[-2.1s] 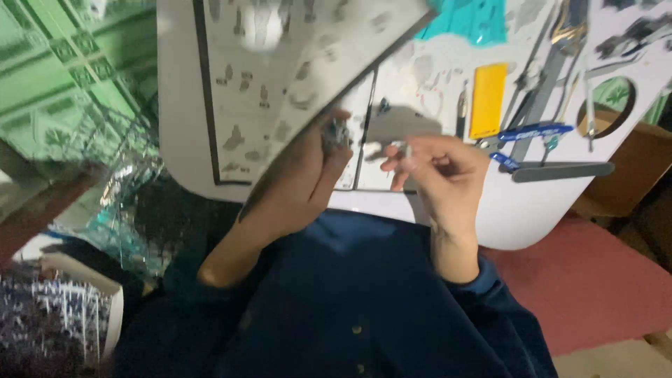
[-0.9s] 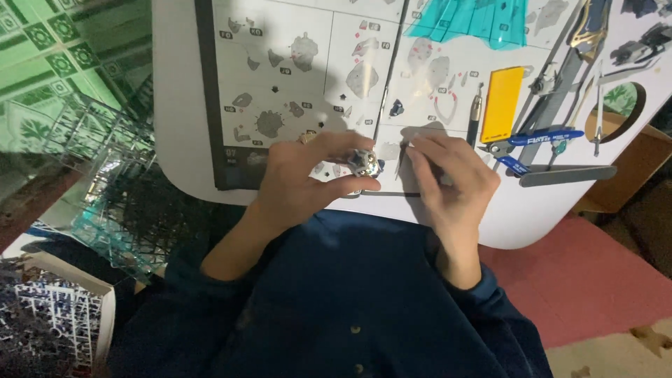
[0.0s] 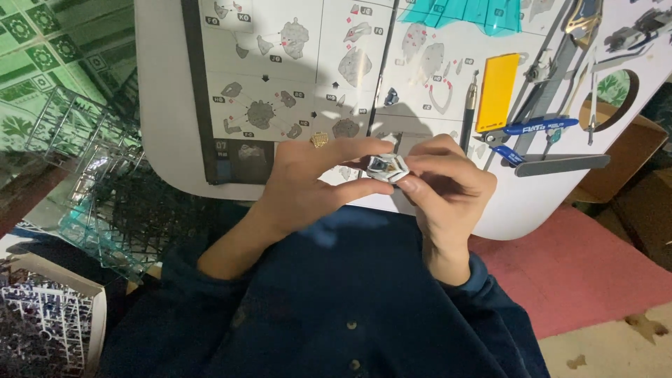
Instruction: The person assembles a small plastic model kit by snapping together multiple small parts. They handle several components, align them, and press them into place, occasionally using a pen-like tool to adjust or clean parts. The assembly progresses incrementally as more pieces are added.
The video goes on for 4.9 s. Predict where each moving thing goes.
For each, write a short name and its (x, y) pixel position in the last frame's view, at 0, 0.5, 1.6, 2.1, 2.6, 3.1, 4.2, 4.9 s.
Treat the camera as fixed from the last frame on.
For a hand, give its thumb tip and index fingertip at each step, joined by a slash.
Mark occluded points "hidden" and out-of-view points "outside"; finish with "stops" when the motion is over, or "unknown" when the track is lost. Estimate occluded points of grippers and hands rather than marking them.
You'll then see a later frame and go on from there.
grey and white model assembly: (385, 167) (389, 175) (402, 171) (402, 164) (407, 179) (384, 153) hidden hidden
left hand: (389, 194)/(387, 152) (390, 202)/(390, 156) (400, 189)/(410, 155) (392, 166)/(417, 143) (400, 195)/(420, 152) (382, 170)/(397, 129) unknown
right hand: (401, 181)/(412, 161) (404, 186)/(418, 172) (417, 184)/(428, 175) (430, 174)/(441, 156) (421, 184)/(436, 171) (403, 162)/(410, 150) (327, 129)/(331, 113) outside

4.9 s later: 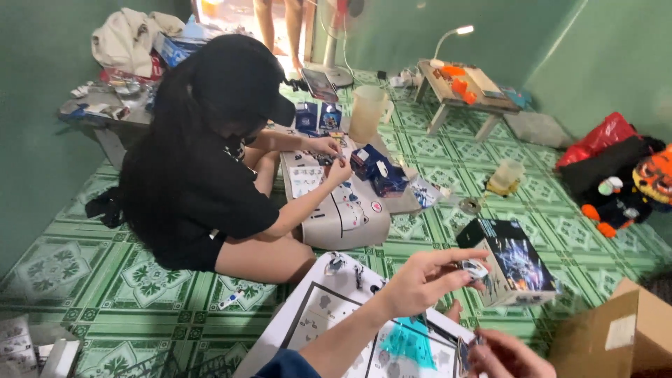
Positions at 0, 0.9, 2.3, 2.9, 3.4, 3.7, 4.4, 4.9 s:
grey and white model assembly: (475, 269) (498, 286) (490, 294) (489, 303) (490, 309) (492, 309) (493, 318) (490, 320)
small dark blue model part: hidden (518, 304) (515, 308) (511, 307) (511, 309) (513, 308) (514, 317) (511, 317)
left hand: (463, 276)/(484, 258) (481, 294)/(503, 272) (485, 311)/(499, 275) (481, 318)/(497, 284) (486, 332)/(501, 295) (489, 329)/(502, 292) (493, 342)/(494, 295) (492, 344)/(491, 302)
right hand: (481, 349)/(484, 333) (511, 320)/(525, 298) (502, 323)/(525, 308) (494, 321)/(519, 310) (491, 323)/(519, 315) (495, 321)/(524, 312) (508, 332)/(520, 314) (505, 337)/(519, 316)

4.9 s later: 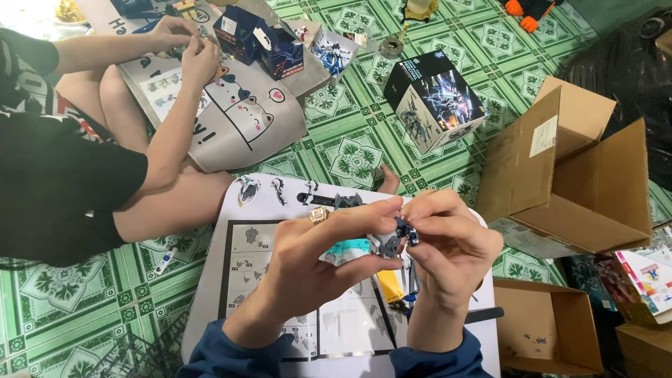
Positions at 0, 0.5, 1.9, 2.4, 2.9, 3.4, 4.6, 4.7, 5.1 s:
grey and white model assembly: (387, 243) (385, 241) (392, 244) (394, 247) (391, 252) (382, 231) (392, 216) (390, 214) (397, 211)
left hand: (395, 266)/(384, 223) (394, 270)/(384, 218) (393, 267)/(393, 221) (392, 270)/(395, 227) (392, 274)/(397, 231) (384, 248)/(403, 203) (388, 235)/(395, 190) (385, 233)/(396, 190) (387, 225)/(399, 189)
right hand: (410, 247)/(421, 220) (422, 247)/(421, 224) (397, 252)/(417, 235) (401, 254)/(418, 239) (395, 265)/(417, 243) (385, 243)/(410, 232) (404, 232)/(415, 210) (406, 229)/(412, 209) (414, 221)/(413, 207)

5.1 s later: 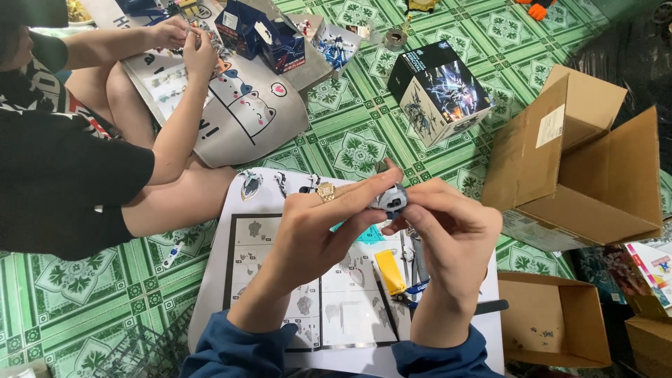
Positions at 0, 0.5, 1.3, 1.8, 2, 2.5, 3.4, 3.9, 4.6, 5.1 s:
grey and white model assembly: (391, 200) (391, 199) (394, 185) (385, 184) (383, 173) (378, 174) (381, 187) (375, 191) (388, 206) (387, 210)
small dark blue model part: hidden hidden hidden (424, 181) (431, 167) hidden hidden hidden hidden hidden
left hand: (381, 215)/(390, 177) (382, 210)/(396, 179) (387, 197)/(393, 173) (378, 195)/(383, 166) (366, 182)/(380, 149) (368, 182)/(380, 152) (388, 198)/(388, 171) (385, 206)/(388, 171) (391, 224)/(398, 185) (382, 226)/(401, 188)
right hand: (410, 209)/(408, 195) (404, 214)/(410, 193) (410, 199)/(419, 181) (429, 191)/(428, 171) (446, 166)/(438, 155) (446, 166)/(423, 148) (395, 188)/(399, 167) (393, 200)/(402, 176) (405, 211)/(418, 194) (394, 216)/(415, 209)

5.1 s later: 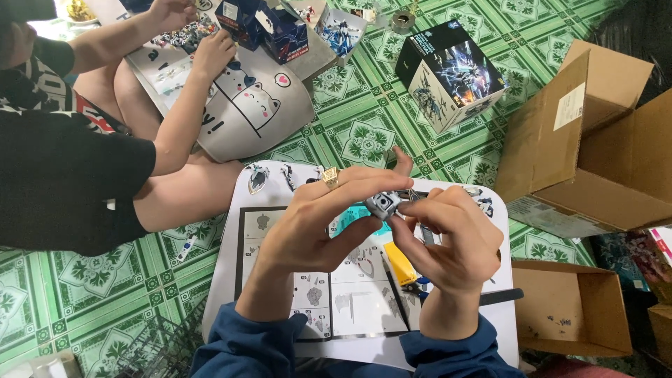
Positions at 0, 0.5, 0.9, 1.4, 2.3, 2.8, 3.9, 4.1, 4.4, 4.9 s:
grey and white model assembly: (383, 204) (380, 202) (370, 195) (365, 198) (355, 192) (361, 191) (362, 196) (359, 191) (366, 195) (376, 190)
left hand: (379, 220)/(396, 180) (369, 220)/(388, 181) (367, 215)/(383, 172) (358, 216)/(381, 178) (350, 202)/(370, 178) (348, 209)/(370, 161) (363, 207)/(367, 172) (356, 195)/(363, 165) (356, 193)/(353, 167) (365, 196)/(355, 170)
right hand: (391, 209)/(412, 201) (384, 205)/(404, 198) (374, 202)/(394, 192) (359, 207)/(385, 195) (361, 206)/(380, 207) (367, 196)/(387, 183) (374, 189)/(382, 170) (380, 190)/(390, 169) (382, 195)/(390, 170) (409, 196)/(368, 192)

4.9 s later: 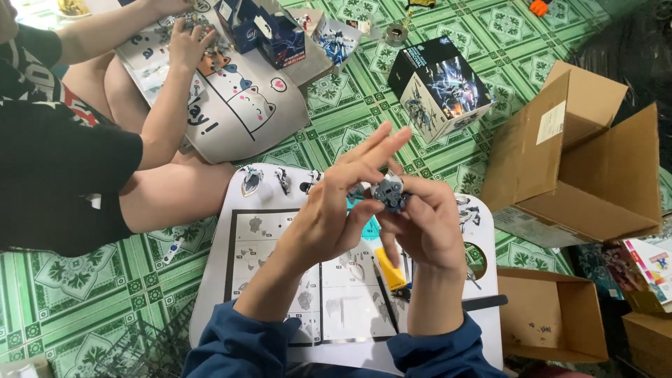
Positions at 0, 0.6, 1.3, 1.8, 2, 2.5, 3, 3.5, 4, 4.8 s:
grey and white model assembly: (390, 192) (401, 196) (406, 196) (397, 200) (396, 202) (384, 206) (375, 231) (356, 260) (360, 254) (352, 252)
black pen-like hobby knife: (385, 296) (385, 296) (385, 296) (385, 296) (385, 296) (385, 296) (385, 296) (385, 296) (385, 296) (356, 218)
left hand: (381, 198)/(374, 172) (393, 196)/(398, 169) (377, 200)/(384, 168) (359, 200)/(367, 163) (366, 210)/(368, 169) (361, 223)/(359, 183) (346, 198)/(345, 190) (348, 269)/(353, 246) (359, 264)/(355, 246) (353, 264)/(350, 238)
right hand: (420, 199)/(377, 193) (420, 187)/(386, 209) (432, 184)/(382, 199) (427, 185)/(369, 195) (425, 185)/(372, 193) (424, 190)/(369, 199) (369, 244)/(369, 229) (357, 274)/(357, 248) (366, 264)/(360, 241) (380, 260)/(372, 243)

